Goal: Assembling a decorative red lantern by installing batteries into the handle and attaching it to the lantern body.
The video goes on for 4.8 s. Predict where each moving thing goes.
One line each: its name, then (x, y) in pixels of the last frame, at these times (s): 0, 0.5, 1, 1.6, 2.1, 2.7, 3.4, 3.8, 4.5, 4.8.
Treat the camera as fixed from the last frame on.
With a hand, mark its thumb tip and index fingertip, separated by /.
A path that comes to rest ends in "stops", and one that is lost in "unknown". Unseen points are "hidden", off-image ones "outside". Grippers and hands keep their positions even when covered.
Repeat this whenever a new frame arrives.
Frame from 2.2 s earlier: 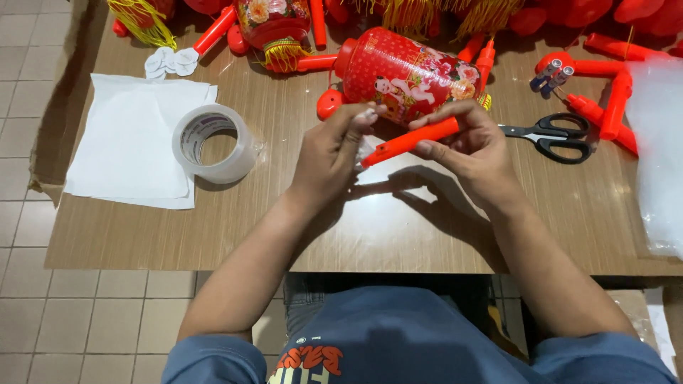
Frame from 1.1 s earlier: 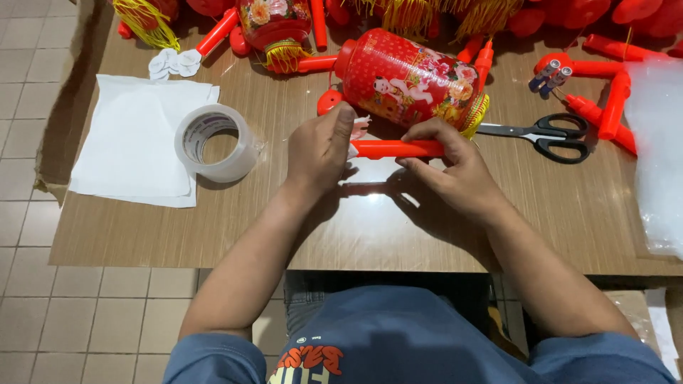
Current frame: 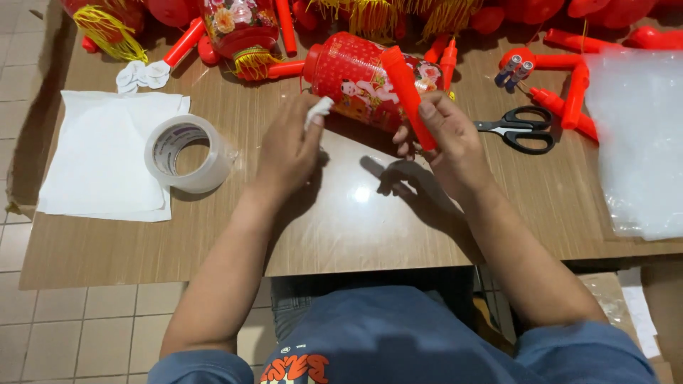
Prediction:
red plastic handle tube: (410, 98) (356, 159) (384, 173) (383, 171) (384, 166) (384, 164) (371, 151) (392, 119) (382, 130) (390, 137)
small folded white tissue: (318, 111) (380, 170) (369, 171) (357, 173) stops
blue and white battery: (507, 70) (507, 70) (507, 70) (501, 73) (425, 128) (416, 128) hidden hidden hidden hidden
blue and white battery: (518, 77) (518, 77) (518, 77) (516, 74) (456, 134) (413, 133) (375, 133) (414, 85) (353, 116) (354, 130)
small red handle cap: hidden (302, 165) (302, 165) (302, 165) (302, 165) (302, 165) (302, 165) (302, 165) (334, 117) (338, 131)
left hand: (318, 121)/(325, 107) (381, 174)/(384, 143) (393, 189)/(389, 173) (392, 192)/(387, 167) (391, 190)/(394, 148) (387, 186)/(390, 156) (376, 173)/(371, 132) (317, 132)/(321, 119) (343, 130)/(353, 105) (343, 135)/(351, 113)
right hand: (424, 106)/(410, 107) (376, 175)/(357, 161) (522, 55)/(536, 34) (498, 70)/(505, 62) (437, 140)/(427, 114) (399, 133)/(399, 97) (380, 167)/(372, 123) (391, 124)/(392, 93) (378, 139)/(373, 111) (377, 152)/(375, 121)

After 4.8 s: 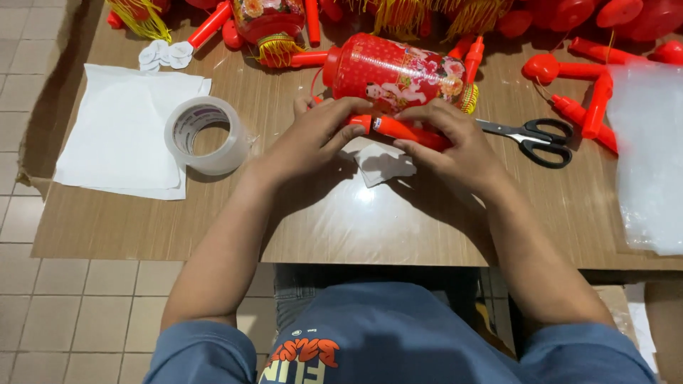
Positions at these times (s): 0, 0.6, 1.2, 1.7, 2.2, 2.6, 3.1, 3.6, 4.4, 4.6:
red plastic handle tube: (412, 133) (402, 141) (400, 142) (396, 142) (402, 141) (400, 147) (402, 139) stops
red plastic heart ornament: (316, 102) (313, 110) (309, 118) (312, 123) (317, 118) (320, 113) (315, 109) (313, 105) stops
red floral lantern with yellow tassels: (397, 75) (395, 84) (395, 84) (394, 88) (396, 83) (396, 81) (396, 80) stops
left hand: (365, 128)/(373, 108) (370, 126)/(371, 135) (372, 132)/(370, 136) (364, 123)/(359, 139) (376, 132)/(378, 129) (375, 142)/(379, 126) (368, 136)/(372, 117) (364, 128)/(369, 109) (365, 134)/(368, 116) (364, 128)/(365, 115)
right hand: (397, 147)/(398, 116) (391, 152)/(384, 128) (384, 150)/(378, 127) (385, 146)/(376, 133) (387, 149)/(383, 129) (394, 169)/(403, 134) (403, 148)/(394, 130) (403, 149)/(398, 122) (407, 140)/(398, 145) (395, 154)/(398, 131)

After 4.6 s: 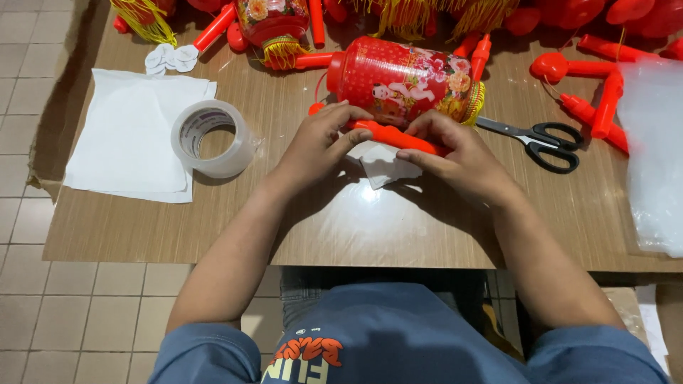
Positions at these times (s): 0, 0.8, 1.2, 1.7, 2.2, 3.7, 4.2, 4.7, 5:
red plastic handle tube: (409, 141) (406, 142) (404, 155) (407, 146) (411, 143) (420, 131) (417, 126) (423, 146) (415, 151)
small folded white tissue: (387, 166) (387, 166) (387, 166) (387, 166) (387, 166) (387, 166) (399, 174) (393, 139) (402, 151)
small red handle cap: (361, 127) (364, 129) (370, 138) (370, 130) (378, 127) (392, 113) (383, 93) hidden hidden
red plastic heart ornament: (317, 110) hidden hidden (336, 131) (334, 131) (342, 128) (331, 106) (323, 120) (322, 130)
red floral lantern with yellow tassels: (404, 81) (404, 87) (403, 89) (405, 90) (406, 92) (405, 95) (405, 89) (405, 84) (402, 91)
left hand: (371, 133)/(372, 120) (374, 135)/(372, 123) (379, 147)/(380, 125) (332, 102)/(348, 90) (323, 93)/(340, 83) (339, 118)/(340, 94) (397, 177)/(400, 167) (416, 165)/(426, 135) (395, 152)/(401, 137)
right hand: (402, 159)/(405, 135) (403, 148)/(395, 135) (404, 160)/(385, 149) (411, 148)/(390, 141) (415, 146)/(396, 138) (415, 131)/(407, 137) (421, 150)/(410, 112) (412, 157)/(410, 128) (405, 166)/(402, 125)

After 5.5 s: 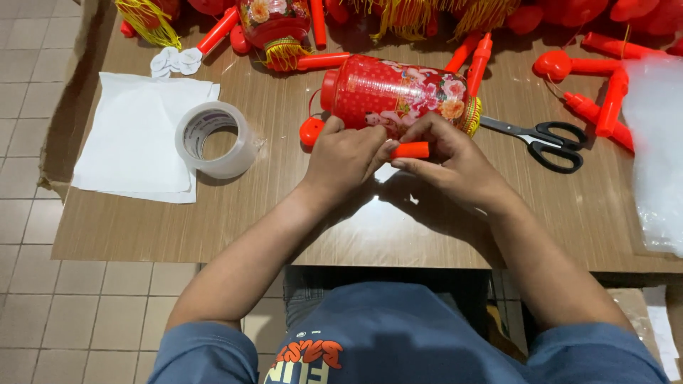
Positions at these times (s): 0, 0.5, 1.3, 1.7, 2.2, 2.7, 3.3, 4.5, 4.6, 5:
red plastic handle tube: (399, 150) (414, 128) (419, 118) (408, 121) (409, 125) (399, 125) (412, 129) (401, 136) (396, 136) (397, 142)
small folded white tissue: (385, 169) (401, 134) (406, 167) (401, 177) stops
small red handle cap: hidden hidden (367, 117) (360, 118) (353, 116) (348, 114) (350, 118) (354, 122) (353, 124) (350, 128)
red plastic heart ornament: (313, 131) (325, 127) (331, 113) (339, 135) (333, 133) (327, 130) (328, 129) hidden hidden hidden
red floral lantern with yellow tassels: (398, 97) (403, 83) (402, 77) (402, 88) stops
left hand: (396, 148)/(376, 149) (396, 157)/(408, 127) (412, 186)/(422, 157) (369, 136)/(372, 103) (357, 123)/(357, 110) (356, 118)/(353, 113) (355, 113)/(352, 122) (365, 124)/(355, 121) (366, 122)/(353, 127) (366, 119)/(348, 138)
right hand: (394, 167)/(399, 139) (411, 142)/(424, 117) (458, 98)/(450, 111) (448, 99)/(426, 125) (429, 128)/(426, 116) (428, 118)/(419, 116) (412, 144)/(428, 122) (401, 142)/(395, 129) (399, 146)/(391, 137) (393, 156)/(397, 133)

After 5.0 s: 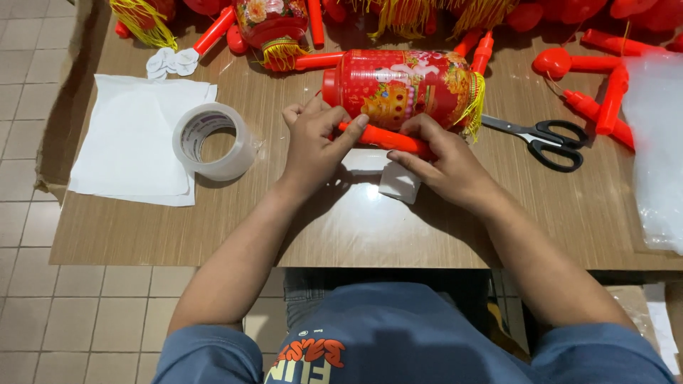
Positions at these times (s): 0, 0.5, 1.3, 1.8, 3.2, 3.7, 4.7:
red plastic handle tube: (397, 142) (415, 126) (410, 129) (449, 96) (467, 89) (553, 53) (506, 71)
blue and white battery: hidden hidden hidden hidden (383, 129) (360, 111) (386, 151)
blue and white battery: hidden (381, 115) (370, 148) (376, 142) (371, 149) (339, 155) (356, 183)
small red handle cap: (350, 129) (355, 131) hidden hidden hidden (325, 192) (325, 192)
left hand: (366, 119)/(348, 139) (370, 131)/(348, 133) (346, 103)/(407, 124) (344, 102)/(401, 121) (373, 122)/(396, 131) (348, 102)/(366, 113) (388, 136)/(376, 157)
right hand: (394, 156)/(397, 133) (409, 138)/(409, 113) (411, 136)/(408, 126) (442, 108)/(441, 93) (459, 99)/(463, 77) (539, 56)/(557, 44) (516, 92)/(549, 59)

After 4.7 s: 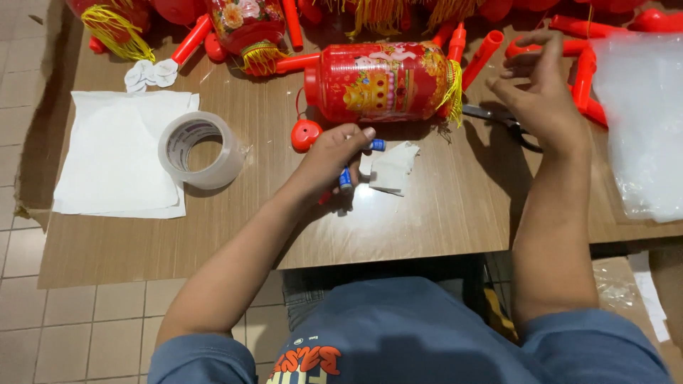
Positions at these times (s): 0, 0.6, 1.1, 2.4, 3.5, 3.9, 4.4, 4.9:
blue and white battery: (371, 145) (417, 150) (520, 54) stops
blue and white battery: (345, 178) (367, 199) (371, 187) (388, 174) (530, 64) (525, 65) (495, 71) (486, 77)
small red handle cap: (324, 197) (324, 197) (324, 197) (324, 197) hidden hidden (318, 182) (321, 187)
left hand: (372, 130)/(363, 152) (397, 162)/(383, 171) (394, 161)/(383, 157) (391, 160)/(382, 136) (370, 140)/(374, 129) (370, 139)/(376, 132) (339, 170)/(347, 151) (347, 174)/(353, 158)
right hand: (492, 78)/(520, 44) (424, 163)/(400, 136) (512, 58)/(526, 44) (389, 182)/(388, 169) (517, 73)/(541, 61) (518, 73)/(542, 52) (516, 54)/(545, 15) (494, 86)/(485, 86)

